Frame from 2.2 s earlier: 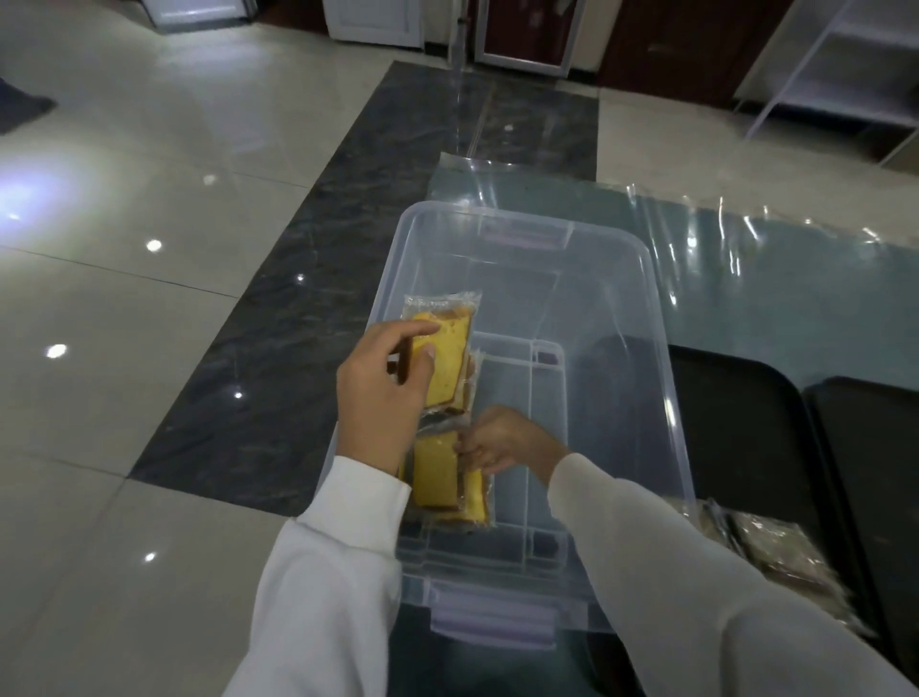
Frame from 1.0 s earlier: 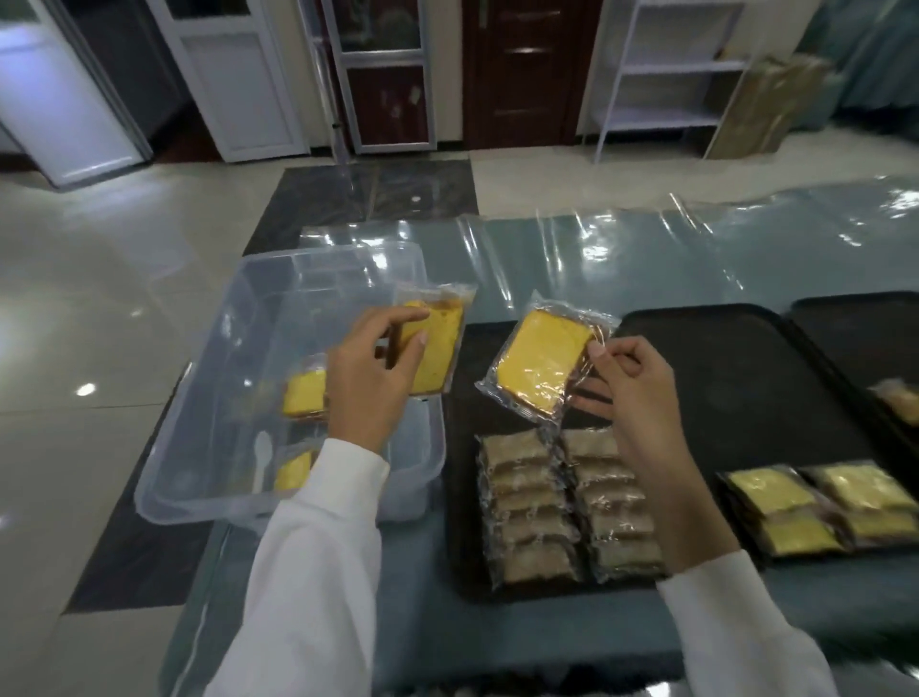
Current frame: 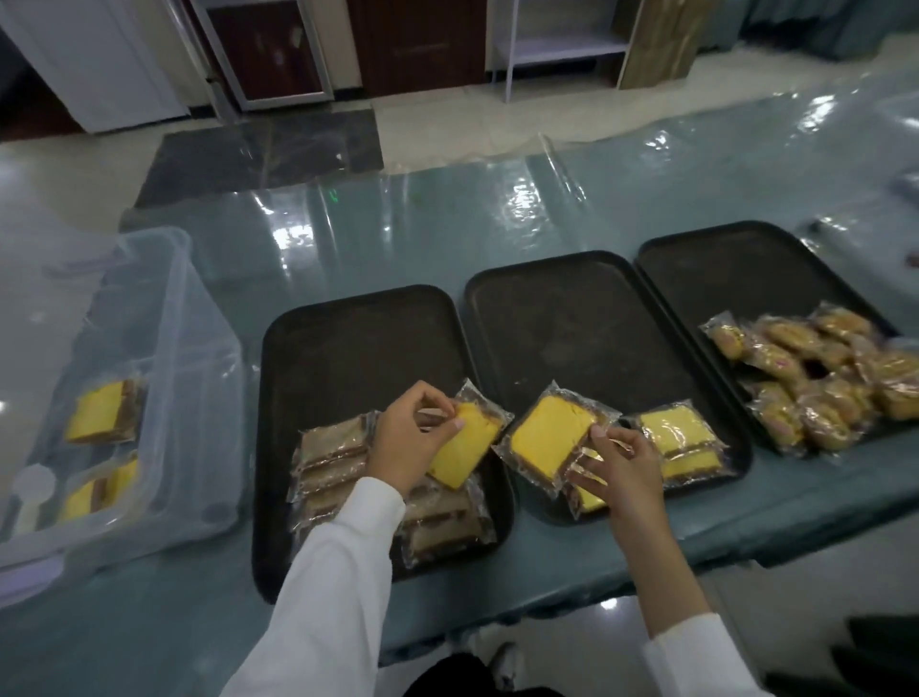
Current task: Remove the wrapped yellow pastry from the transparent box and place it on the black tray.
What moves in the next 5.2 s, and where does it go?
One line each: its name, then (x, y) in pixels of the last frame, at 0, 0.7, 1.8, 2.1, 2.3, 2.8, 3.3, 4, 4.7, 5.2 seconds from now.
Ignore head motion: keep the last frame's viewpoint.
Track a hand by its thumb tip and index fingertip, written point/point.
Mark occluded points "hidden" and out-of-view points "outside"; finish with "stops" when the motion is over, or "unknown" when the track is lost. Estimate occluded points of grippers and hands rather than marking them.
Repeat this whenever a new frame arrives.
wrapped yellow pastry: (465, 443) (569, 432) (577, 435) (577, 433) (576, 433) (577, 436) (577, 433) (584, 423) stops
wrapped yellow pastry: (553, 434) (670, 404) (667, 401) (663, 401) (661, 402) (663, 410) (669, 404) (659, 405) stops
left hand: (462, 423)/(449, 415) (585, 399)/(576, 385) (636, 436)/(601, 411) (637, 435)/(597, 406) (635, 436)/(598, 405) (635, 441)/(600, 407) (629, 440)/(597, 414) (490, 447)/(496, 437) (403, 437)/(412, 427) (290, 418)/(302, 399)
right hand: (595, 429)/(601, 434) (704, 414)/(713, 404) (660, 416)/(649, 391) (655, 426)/(641, 393) (659, 436)/(640, 393) (667, 442)/(646, 400) (645, 432)/(630, 402) (551, 430)/(541, 425) (489, 428)/(476, 422) (396, 395)/(383, 389)

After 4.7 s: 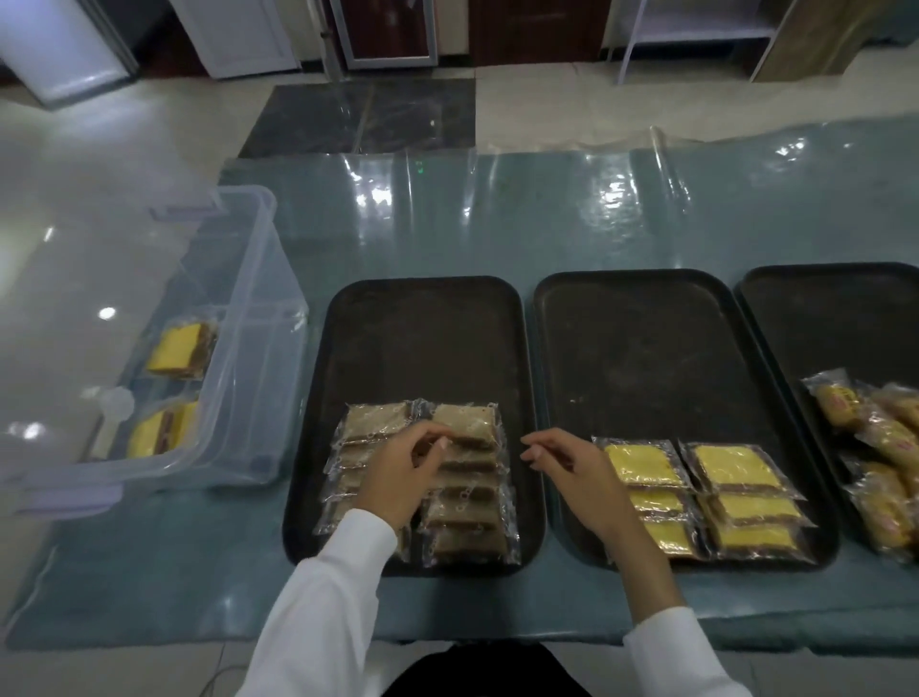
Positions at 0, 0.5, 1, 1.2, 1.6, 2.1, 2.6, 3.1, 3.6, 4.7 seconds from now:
wrapped yellow pastry: (148, 434) (148, 434) (148, 434) (148, 434) (148, 434) (142, 441) (118, 403) (84, 386) (46, 348) outside
wrapped yellow pastry: (184, 424) (184, 424) (184, 424) (184, 424) (184, 424) (184, 424) (184, 424) (184, 424) (184, 424) (148, 384)
left hand: (444, 442)/(455, 434) (336, 407)/(350, 390) (108, 359)/(121, 346) (65, 356)/(73, 344) (59, 340)/(69, 332) (37, 327)/(50, 318) (75, 346)/(76, 328) (80, 350)/(75, 352) (44, 328)/(37, 332) outside
right hand: (535, 452)/(523, 442) (445, 400)/(432, 391) (244, 364)/(231, 354) (154, 359)/(144, 348) (121, 364)/(114, 367) (158, 397)/(172, 403) (146, 363)/(140, 362) (125, 340)/(136, 337) (213, 376)/(222, 380) (180, 342)/(168, 349)

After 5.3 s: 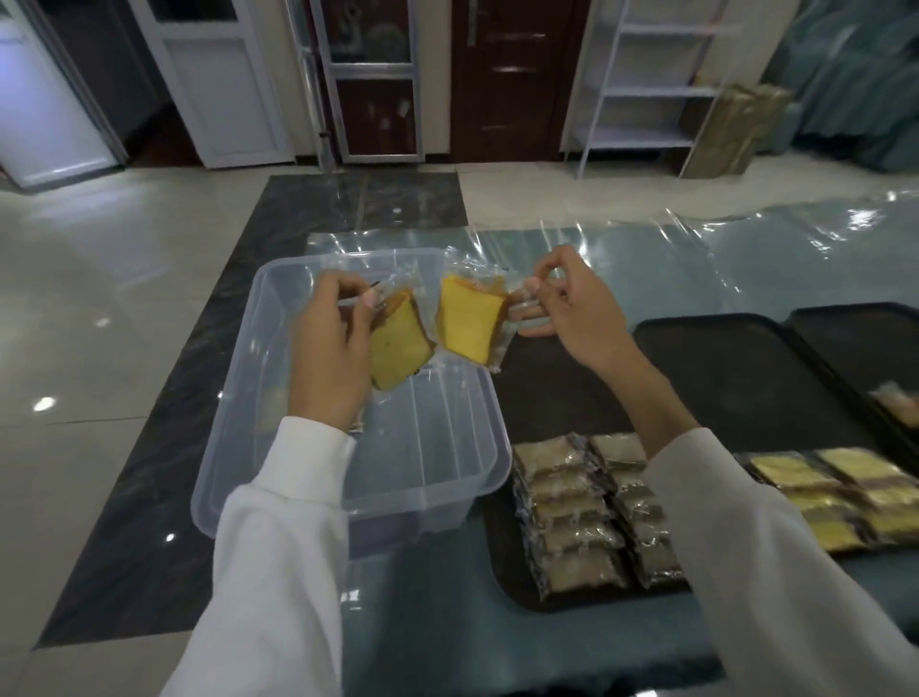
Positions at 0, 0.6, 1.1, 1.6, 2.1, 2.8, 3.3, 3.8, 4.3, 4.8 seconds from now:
wrapped yellow pastry: (398, 342) (710, 455) (728, 487) (725, 452) (767, 433) (812, 440) (775, 448) (770, 452) (773, 449) (777, 450)
wrapped yellow pastry: (470, 319) (743, 413) (761, 447) (761, 432) (804, 416) (850, 422) (850, 441) (838, 442) (823, 447) (824, 448)
left hand: (372, 293)/(370, 293) (667, 384)/(676, 388) (707, 428)/(703, 428) (734, 407)/(722, 408) (786, 394)/(774, 397) (840, 414)/(834, 413) (777, 418)/(776, 419) (813, 468)/(761, 432) (814, 455)/(767, 434) (815, 456)/(777, 435)
right hand: (532, 279)/(536, 278) (798, 369)/(808, 375) (816, 421)/(821, 423) (815, 412)/(818, 415) (855, 402)/(859, 407) (911, 414)/(903, 418) (903, 439)/(906, 441) (849, 433)/(831, 423) (844, 445)/(821, 427) (845, 444)/(822, 433)

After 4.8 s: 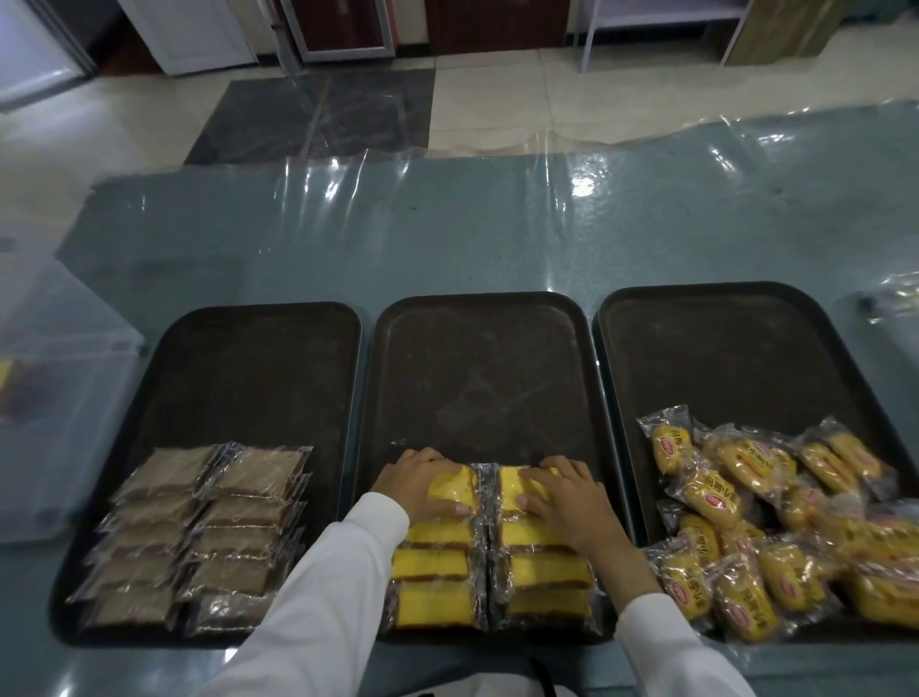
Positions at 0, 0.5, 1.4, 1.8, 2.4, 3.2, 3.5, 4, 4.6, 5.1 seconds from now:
wrapped yellow pastry: (524, 489) (520, 493) (544, 485) stops
left hand: (467, 507)/(461, 468) (463, 508)/(454, 472) (313, 511)/(328, 503) (191, 513)/(207, 508) (72, 522)/(83, 513) outside outside outside outside outside
right hand: (521, 495)/(522, 470) (523, 497)/(522, 479) (437, 505)/(426, 493) (326, 526)/(300, 515) (214, 515)/(190, 514) outside outside outside outside outside

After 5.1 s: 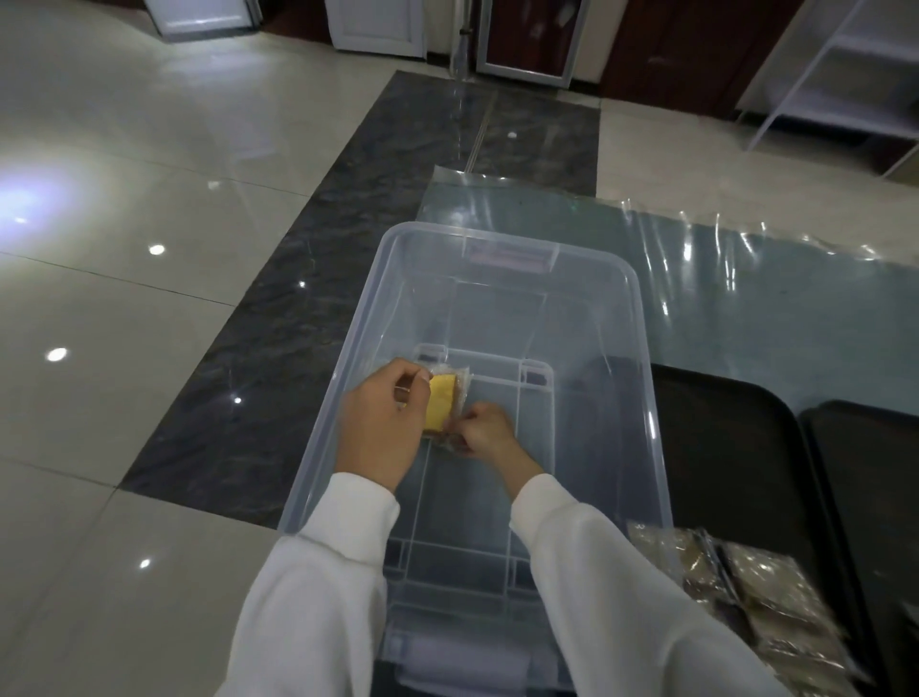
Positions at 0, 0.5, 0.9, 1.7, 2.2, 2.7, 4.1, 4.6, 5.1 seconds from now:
wrapped yellow pastry: (439, 402) (449, 363) (429, 377) (406, 357) (414, 375) (664, 475) outside outside outside
wrapped yellow pastry: hidden (433, 435) (433, 435) (438, 407) (490, 380) (762, 429) outside outside outside
left hand: (419, 373)/(429, 380) (421, 366)/(418, 345) (424, 366)/(419, 340) (405, 368)/(401, 341) (401, 368)/(407, 343) (641, 454)/(627, 377) outside outside outside
right hand: (437, 429)/(452, 429) (484, 388)/(504, 390) (483, 382)/(481, 380) (443, 399)/(453, 408) (515, 368)/(517, 380) (792, 410)/(802, 426) outside outside outside

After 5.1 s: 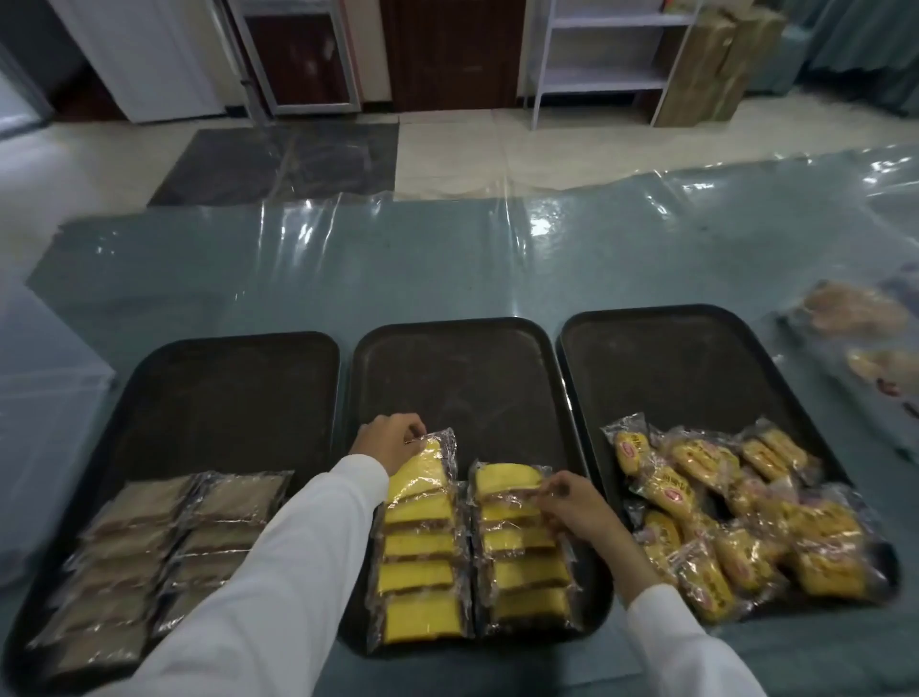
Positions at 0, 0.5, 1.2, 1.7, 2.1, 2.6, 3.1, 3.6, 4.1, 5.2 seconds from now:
wrapped yellow pastry: (419, 470) (424, 470) (409, 468) (408, 446) (408, 410) (408, 365) (407, 348) stops
wrapped yellow pastry: (508, 479) (503, 476) (506, 475) (506, 475) (506, 475) (506, 475) (506, 475) (506, 475) (504, 477) (503, 430)
left hand: (425, 443)/(425, 439) (428, 468)/(427, 445) (401, 491)/(399, 476) (396, 470)/(394, 463) (395, 433)/(394, 428) (395, 388)/(396, 379) (394, 370)/(397, 361) (409, 412)/(420, 404) (478, 483)/(485, 470) (483, 447)/(485, 429)
right hand: (534, 503)/(543, 498) (533, 474)/(535, 479) (437, 487)/(437, 472) (435, 466)/(433, 453) (435, 433)/(434, 418) (436, 388)/(435, 369) (434, 374)/(433, 353) (477, 409)/(474, 398) (520, 468)/(516, 458) (527, 451)/(528, 436)

